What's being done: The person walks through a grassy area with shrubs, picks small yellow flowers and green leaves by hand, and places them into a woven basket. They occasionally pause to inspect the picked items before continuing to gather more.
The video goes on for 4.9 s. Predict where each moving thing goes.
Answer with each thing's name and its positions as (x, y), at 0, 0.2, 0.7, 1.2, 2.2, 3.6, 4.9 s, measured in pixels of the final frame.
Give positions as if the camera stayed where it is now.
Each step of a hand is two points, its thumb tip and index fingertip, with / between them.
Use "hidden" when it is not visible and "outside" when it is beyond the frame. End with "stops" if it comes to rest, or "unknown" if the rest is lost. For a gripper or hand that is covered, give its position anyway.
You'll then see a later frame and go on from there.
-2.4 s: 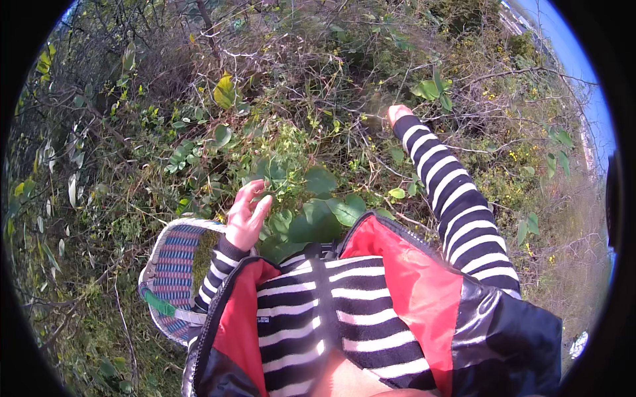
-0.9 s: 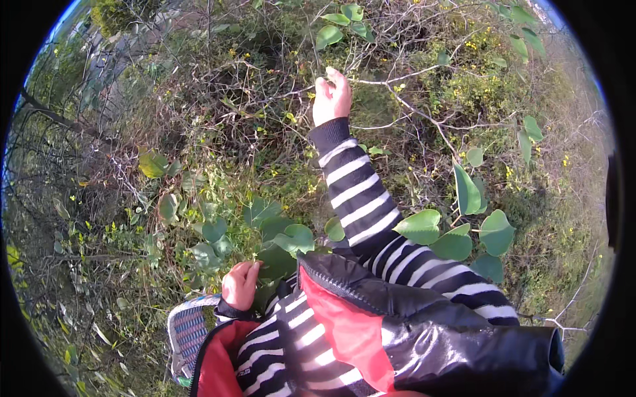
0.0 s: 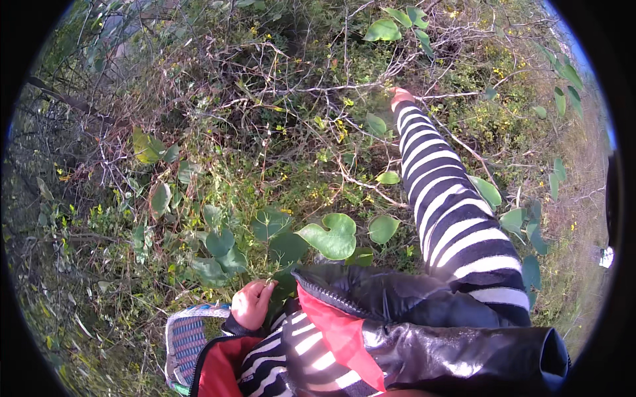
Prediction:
woven basket: (194, 343) (193, 338) (195, 330) (195, 339) (200, 363) outside (202, 387)
green sprig with buds: (273, 271) (277, 270) (288, 268) (294, 267) (279, 297) (302, 341) (282, 326)
left hand: (270, 286)/(272, 287) (277, 286)/(279, 286) (288, 283)/(281, 290) (291, 283)/(288, 282) (265, 303)/(272, 296) (295, 348)/(296, 340) (289, 337)/(283, 328)
right hand: (394, 98)/(392, 92) (388, 103)/(388, 93) (375, 107)/(382, 100) (392, 118)/(391, 121) (266, 175)/(260, 192) (316, 345)/(307, 328) (317, 336)/(300, 316)

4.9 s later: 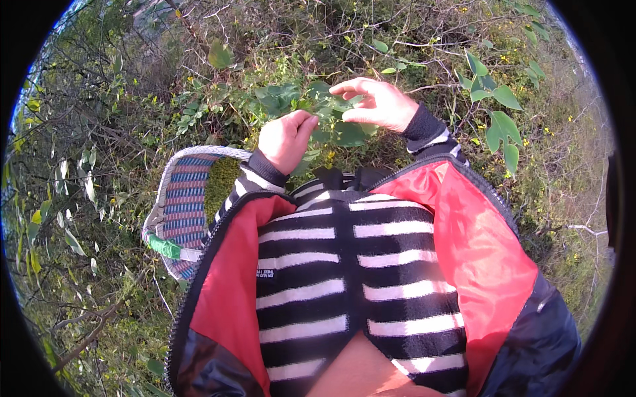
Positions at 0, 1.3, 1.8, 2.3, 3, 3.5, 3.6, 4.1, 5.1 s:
green sprig with buds: (313, 107) (317, 127) (275, 116) (290, 118) (301, 128) (316, 136) (318, 139) (313, 135) (300, 133)
handful of small yellow buds: hidden (346, 152) (350, 132) (336, 125) (325, 148) (334, 147) (335, 146) (334, 153) (326, 145)
left hand: (316, 121)/(312, 124) (313, 132)/(302, 143) (265, 111)/(267, 129) (276, 117)/(276, 137) (299, 136)/(300, 115) (313, 143)/(319, 130) (314, 144)/(317, 133) (311, 140)/(304, 138) (295, 136)/(292, 134)
right hand: (343, 119)/(330, 95) (334, 139)/(348, 147) (355, 125)/(347, 125) (330, 111)/(325, 120) (308, 139)/(311, 150) (324, 134)/(320, 145) (323, 135)/(321, 147) (319, 138)/(327, 150) (307, 128)/(308, 142)

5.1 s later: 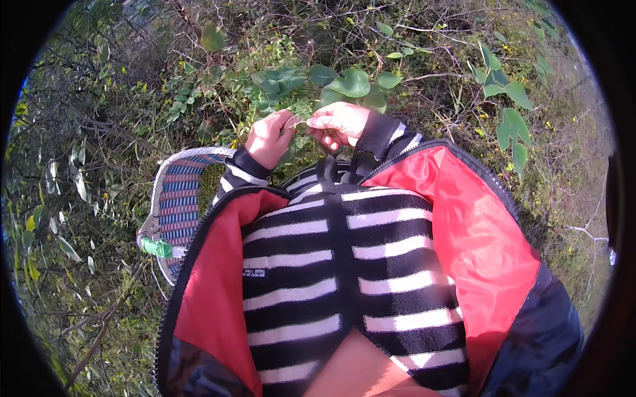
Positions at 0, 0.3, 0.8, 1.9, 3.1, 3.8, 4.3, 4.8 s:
woven basket: (185, 206) (184, 207) (182, 205) (189, 219) (189, 239) (213, 204) (206, 219) (201, 218)
green sprig with buds: (301, 120) (306, 134) (286, 101) (289, 112) (254, 131) (267, 167) (266, 176) (276, 165)
handful of small yellow buds: (329, 133) (327, 138) (376, 121) hidden hidden hidden hidden hidden
left hand: (295, 123)/(292, 121) (304, 132)/(308, 123) (278, 112)/(280, 112) (287, 124)/(285, 109) (245, 134)/(240, 140) (259, 169)/(255, 175) (256, 179)/(253, 184) (265, 166)/(259, 172)
right hand: (309, 115)/(309, 130) (312, 128)/(316, 139) (366, 109)/(360, 114) (287, 105)/(299, 115) (271, 33)/(273, 38) (260, 42)/(256, 44) (276, 44)/(275, 49) (312, 62)/(313, 65)

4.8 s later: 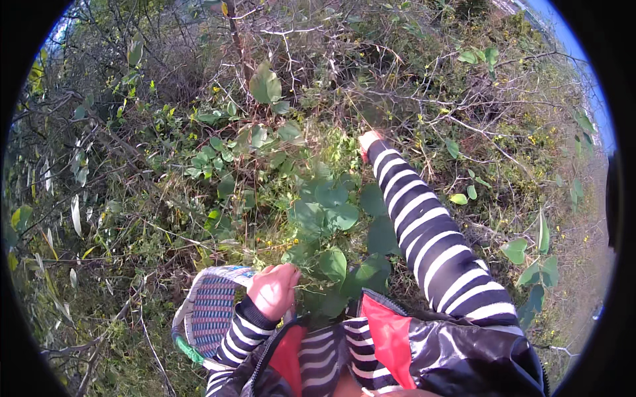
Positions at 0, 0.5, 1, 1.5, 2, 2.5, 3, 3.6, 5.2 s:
woven basket: (217, 313) (229, 324) (262, 341) (310, 304) (287, 278) (288, 299) (344, 297) (350, 284) (341, 353)
left hand: (297, 274)/(288, 279) (362, 323)/(384, 275) (406, 367)/(433, 344) (440, 359)/(454, 342) (409, 351)/(411, 339) (384, 359)/(391, 347) (360, 376)/(372, 370) (366, 350)/(372, 342) (366, 341)/(374, 325)
right hand: (356, 140)/(357, 144) (428, 173)/(427, 184) (435, 254)/(431, 260) (474, 340)/(471, 333) (474, 340)/(472, 328) (464, 374)/(458, 356) (394, 396)/(405, 379) (348, 388)/(348, 381) (384, 331)/(385, 328)

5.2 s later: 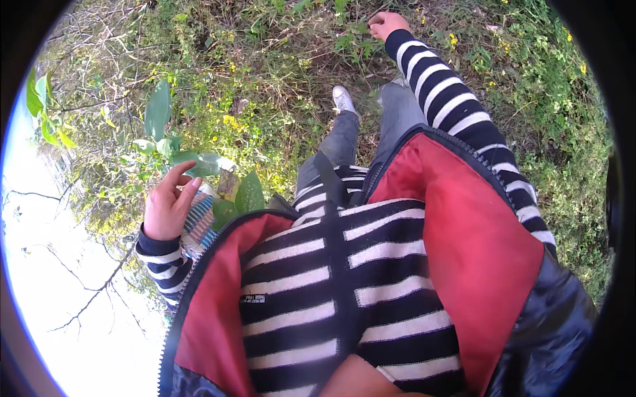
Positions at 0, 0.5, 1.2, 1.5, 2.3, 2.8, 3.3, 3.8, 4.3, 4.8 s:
woven basket: (197, 220) (200, 221) (225, 198) (230, 149) (332, 91) (461, 110) (497, 116) (476, 116) (482, 105) (482, 105)
left hand: (196, 183)/(191, 166) (200, 182)/(195, 162) (185, 125)/(224, 96) (150, 142)/(171, 135) (277, 75)/(297, 94) (371, 127)/(376, 124) (351, 155)/(348, 157) (339, 134)/(336, 139) (340, 142)/(334, 145) (344, 132)/(337, 137)
right hand: (372, 24)/(369, 23) (388, 32)/(385, 30) (469, 21)/(474, 18) (531, 74)/(527, 62) (331, 130)/(333, 112) (475, 126)/(468, 137) (498, 132)/(495, 137) (481, 127)/(482, 134) (395, 83)/(402, 74) (347, 95)/(347, 94)

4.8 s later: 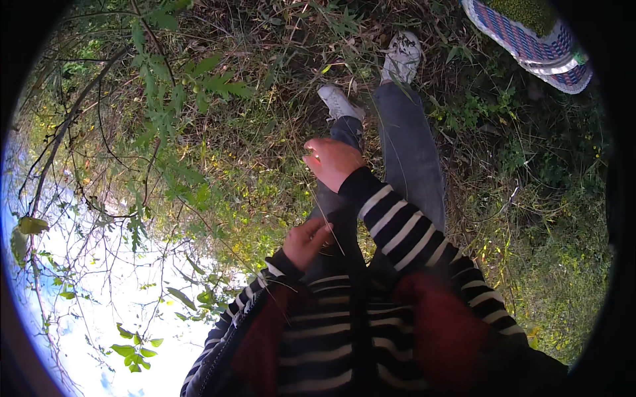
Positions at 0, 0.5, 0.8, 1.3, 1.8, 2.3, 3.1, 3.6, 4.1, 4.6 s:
woven basket: (529, 35) (529, 35) (529, 35) (529, 35) (529, 35) (529, 35) outside hidden hidden hidden
sprig of yellow flowers: hidden (112, 44) (112, 44) (152, 34) (286, 83) (311, 115) (264, 152) (261, 120) (263, 128) (285, 94)
left hand: (329, 227)/(329, 229) (325, 243)/(308, 253) (197, 301)/(201, 309) (99, 27)/(113, 1) (226, 35)/(226, 11) (290, 118)/(280, 99) (264, 202)/(255, 200) (241, 162)/(234, 166) (236, 186)/(237, 172) (267, 135)/(267, 131)
right hand: (307, 159)/(311, 149) (287, 147)/(292, 135) (284, 127)/(293, 121) (286, 118)/(298, 115) (286, 119)/(295, 113) (303, 125)/(311, 117) (526, 25)/(527, 22) unknown

